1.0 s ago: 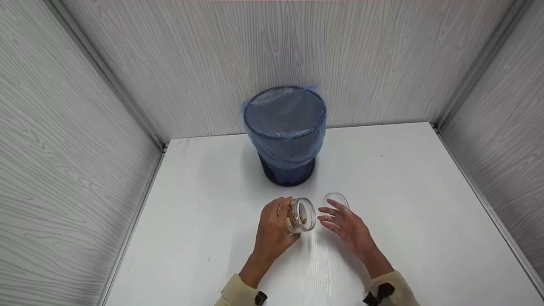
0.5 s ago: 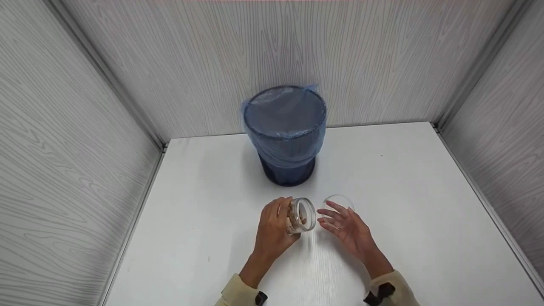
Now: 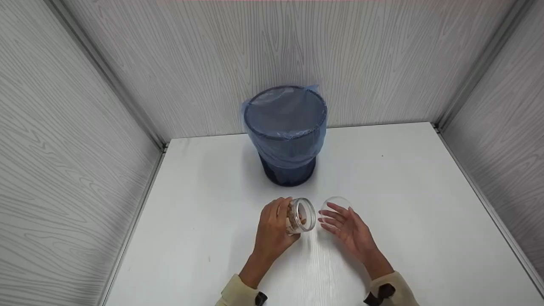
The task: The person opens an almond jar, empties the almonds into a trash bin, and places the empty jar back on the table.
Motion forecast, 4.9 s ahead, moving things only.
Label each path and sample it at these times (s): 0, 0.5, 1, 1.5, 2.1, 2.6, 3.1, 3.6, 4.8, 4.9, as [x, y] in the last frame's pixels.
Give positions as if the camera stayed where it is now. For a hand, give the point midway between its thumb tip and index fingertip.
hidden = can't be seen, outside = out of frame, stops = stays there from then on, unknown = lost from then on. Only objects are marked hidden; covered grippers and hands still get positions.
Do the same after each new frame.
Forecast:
clear round jar lid: [337, 210] [337, 212] [334, 216] [333, 222] [331, 227] [321, 230] stops
right hand: [334, 202] [335, 203] [333, 208] [331, 212] [329, 217] [332, 217] [332, 217] [335, 216] [341, 159] [340, 154]

